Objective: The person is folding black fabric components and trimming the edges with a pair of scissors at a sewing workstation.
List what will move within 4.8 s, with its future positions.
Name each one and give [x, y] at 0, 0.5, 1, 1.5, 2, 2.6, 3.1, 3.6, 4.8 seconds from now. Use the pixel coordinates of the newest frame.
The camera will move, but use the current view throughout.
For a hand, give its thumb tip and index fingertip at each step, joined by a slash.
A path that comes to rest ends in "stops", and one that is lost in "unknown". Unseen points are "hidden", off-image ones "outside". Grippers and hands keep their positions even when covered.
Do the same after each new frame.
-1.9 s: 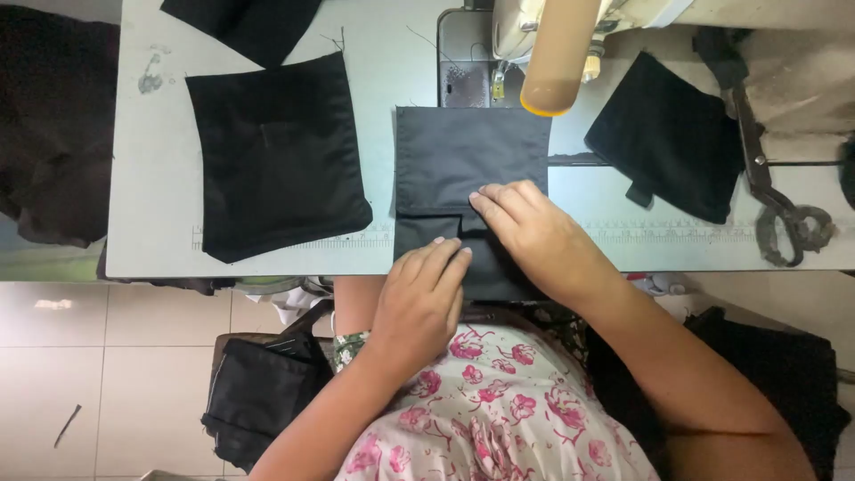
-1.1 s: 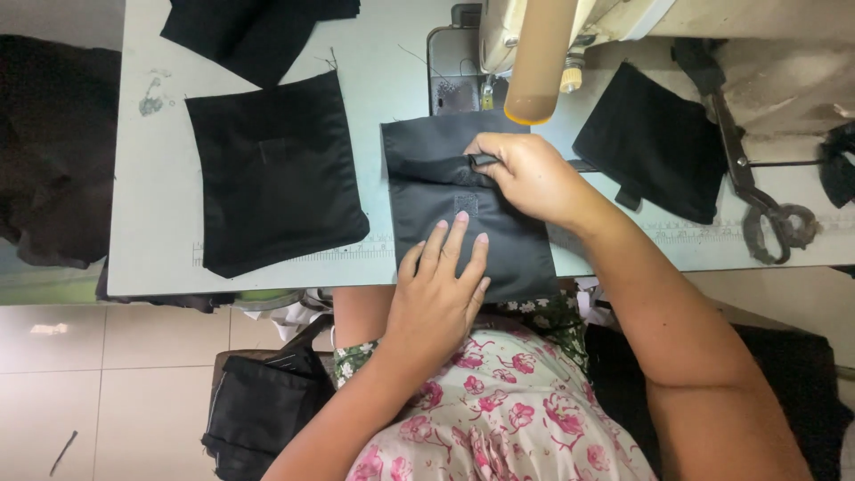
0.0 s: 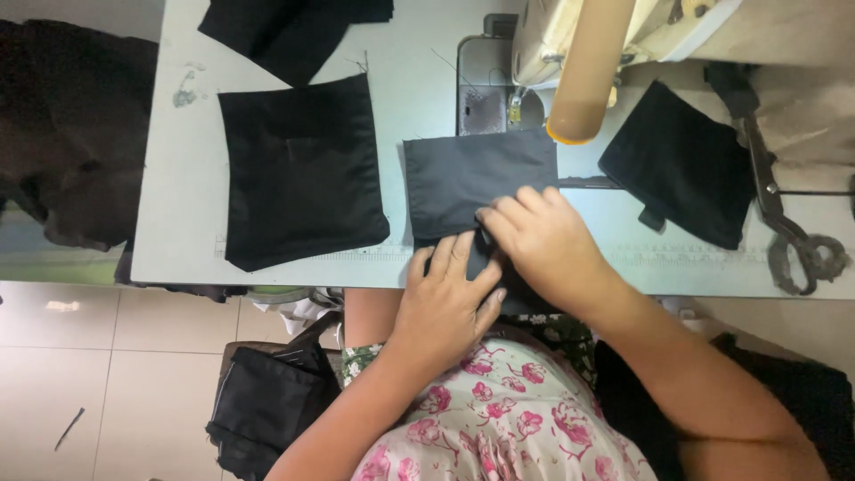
black pocket flap with tab: [478, 182] [481, 193] [467, 167] [466, 170] [463, 174] [480, 189] [477, 192] [493, 174] [315, 106]
black fabric pocket panel: [486, 267] [498, 259] [497, 242] [494, 242] [492, 245] [485, 260] [492, 263] [490, 278] [299, 195]
left hand: [504, 294]/[500, 262] [503, 295]/[504, 266] [504, 291]/[507, 254] [502, 292]/[504, 254] [500, 293]/[504, 256] [501, 295]/[502, 266] [502, 293]/[496, 268] [485, 216]/[484, 175] [232, 158]/[204, 145]
right hand: [497, 233]/[483, 214] [506, 232]/[495, 212] [509, 182]/[505, 188] [514, 183]/[508, 192] [511, 194]/[499, 197] [489, 230]/[486, 211] [498, 226]/[488, 213] [499, 248]/[492, 226] [596, 189]/[581, 175]

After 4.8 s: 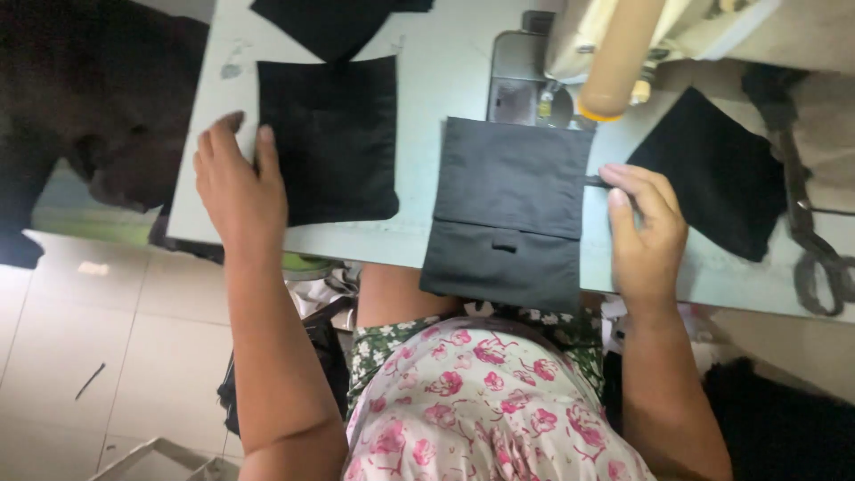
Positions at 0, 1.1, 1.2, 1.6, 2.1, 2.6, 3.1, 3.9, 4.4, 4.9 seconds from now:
black fabric pocket panel: [327, 140] [527, 217] [532, 217] [520, 227] [509, 274] stops
black pocket flap with tab: [712, 171] [712, 171] [712, 171] [712, 171] [693, 178] [710, 192] [528, 176] [523, 173] [526, 181] [524, 182]
left hand: [266, 133]/[241, 118] [477, 218]/[481, 161] [477, 224]/[480, 172] [497, 228]/[487, 171] [518, 228]/[530, 186] [550, 248]/[544, 201] [451, 191]/[429, 121] [450, 176]/[430, 145] [454, 184]/[455, 144] [454, 189]/[464, 160]
right hand: [618, 189]/[604, 173] [580, 253]/[636, 180] [604, 252]/[611, 210] [597, 220]/[596, 194] [736, 216]/[774, 218] [806, 234]/outside [598, 202]/[599, 188] [583, 195]/[590, 171] [582, 199]/[588, 176] [584, 198]/[584, 177]

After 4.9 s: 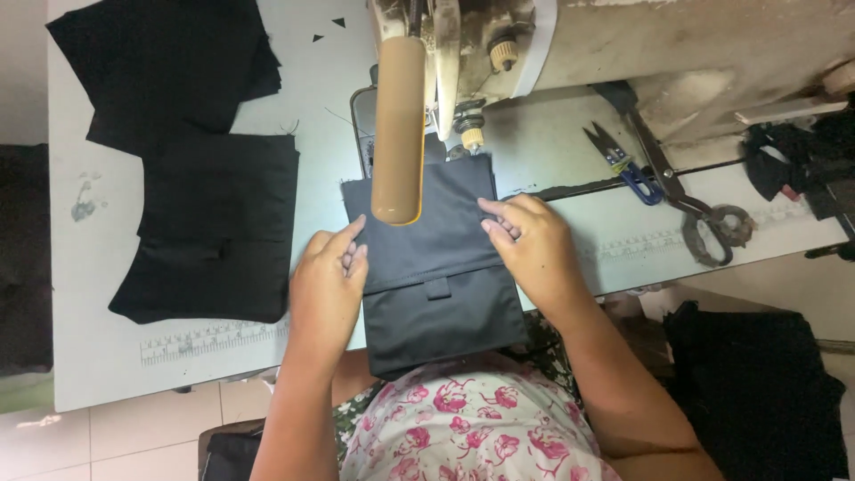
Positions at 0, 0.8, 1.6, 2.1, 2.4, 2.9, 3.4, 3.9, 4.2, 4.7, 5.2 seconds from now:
black fabric pocket panel: [444, 321] [444, 321] [453, 316] [446, 324] [457, 316] [277, 291] [252, 266] outside [120, 448] hidden hidden
black pocket flap with tab: [427, 224] [416, 228] [416, 227] [414, 232] [423, 236] [231, 198] [233, 189] outside [27, 439] hidden hidden
left hand: [360, 254]/[363, 223] [368, 260]/[374, 224] [435, 315]/[440, 289] [404, 305]/[402, 293] [387, 266]/[358, 257] [166, 222]/[148, 207] [188, 209]/[136, 202] outside outside [100, 373]/[49, 412] [185, 119]/[161, 86]
right hand: [485, 225]/[478, 207] [428, 300]/[421, 268] [423, 281]/[426, 255] [497, 274]/[434, 273] [513, 223]/[509, 202] [519, 225]/[509, 208] [517, 226]/[505, 209] [508, 222]/[498, 206] [523, 204]/[518, 189] [545, 207]/[541, 189] [535, 216]/[529, 197]

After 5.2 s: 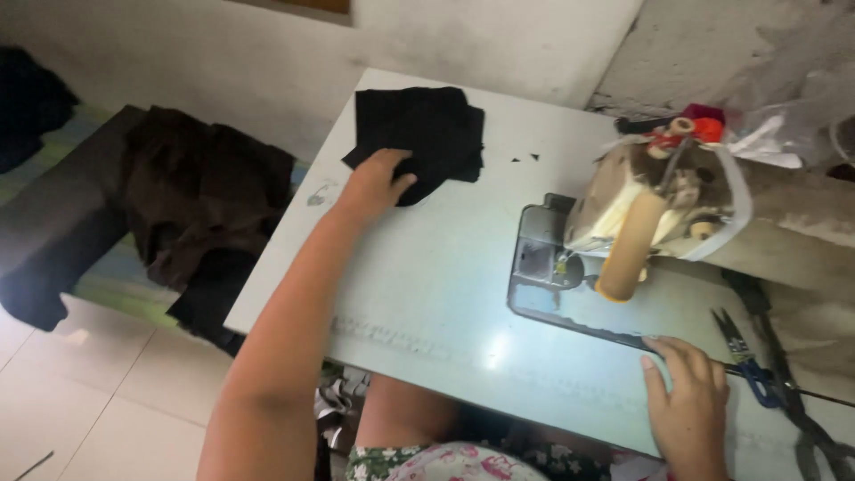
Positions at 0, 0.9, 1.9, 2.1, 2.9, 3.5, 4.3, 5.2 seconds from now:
plain black fabric square: [414, 144] [407, 136] [419, 122] [415, 130] [525, 354] [518, 357] [414, 292] [418, 259]
left hand: [412, 177]/[408, 152] [441, 180]/[451, 168] [426, 151]/[426, 148] [424, 151]/[425, 148] [488, 342]/[498, 303] [464, 312]/[459, 299] [433, 309]/[423, 268] [422, 152]/[435, 154]

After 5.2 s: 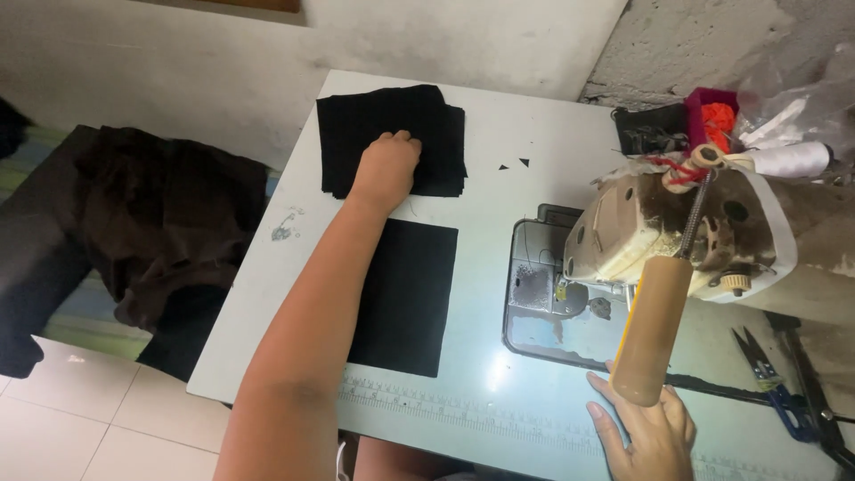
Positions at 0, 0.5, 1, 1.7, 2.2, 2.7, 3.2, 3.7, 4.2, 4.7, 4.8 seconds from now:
plain black fabric square: [398, 297] [398, 297] [398, 297] [398, 320] [335, 315] [497, 415] [542, 420] [526, 398] [516, 400] [504, 403] [517, 409]
plain black fabric square: [385, 136] [387, 138] [402, 144] [517, 393] [520, 400] [615, 361] [615, 361] [615, 361] [614, 386] [599, 387] [596, 387]
left hand: [394, 164]/[409, 165] [405, 151]/[410, 151] [397, 151]/[402, 148] [428, 341]/[420, 296] [311, 301]/[279, 286] [494, 398]/[504, 332] [521, 400]/[530, 319] [482, 374]/[491, 334] [478, 366]/[485, 300] [520, 432]/[546, 396] [534, 439]/[561, 400]
right hand: [597, 408]/[591, 379] [595, 408]/[591, 379] [594, 412]/[594, 383] [564, 421]/[572, 371] [582, 421]/[582, 382] [590, 469]/[596, 385] [602, 434]/[622, 362] [581, 427]/[583, 395] [560, 447]/[571, 421] [581, 440]/[577, 430] [587, 432]/[588, 423]

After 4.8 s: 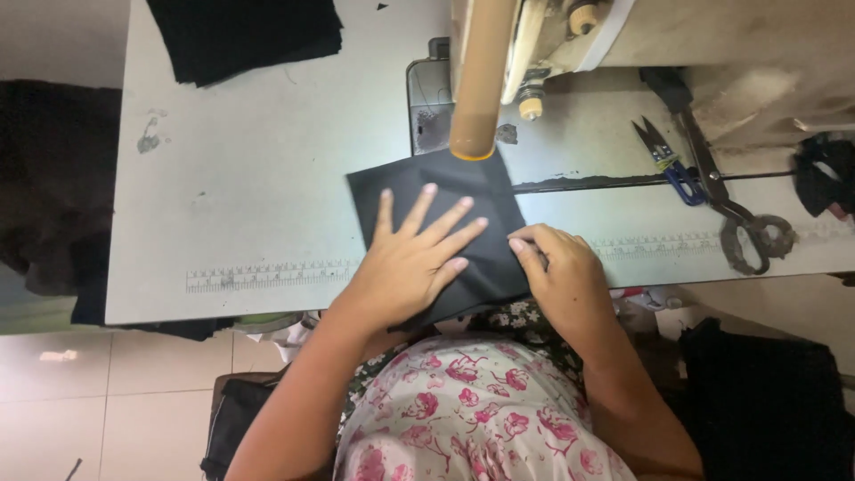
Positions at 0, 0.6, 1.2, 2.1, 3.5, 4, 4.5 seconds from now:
plain black fabric square: [438, 238] [434, 239] [423, 248] [422, 244] [422, 221] stops
plain black fabric square: [496, 193] [468, 202] stops
large dark tailor's scissors: [717, 192] [717, 192] [717, 192] [717, 192] [720, 194] [713, 222] [705, 251]
left hand: [462, 261]/[483, 222] [365, 203]/[353, 168] [370, 265]/[320, 210] [369, 263]/[341, 233] [435, 219]/[431, 173] [256, 209]/[250, 167] [345, 300]/[364, 287]
right hand: [510, 243]/[513, 237] [485, 221]/[504, 167] [480, 232]/[484, 194] [488, 224]/[489, 211] [738, 235]/[758, 213] unknown

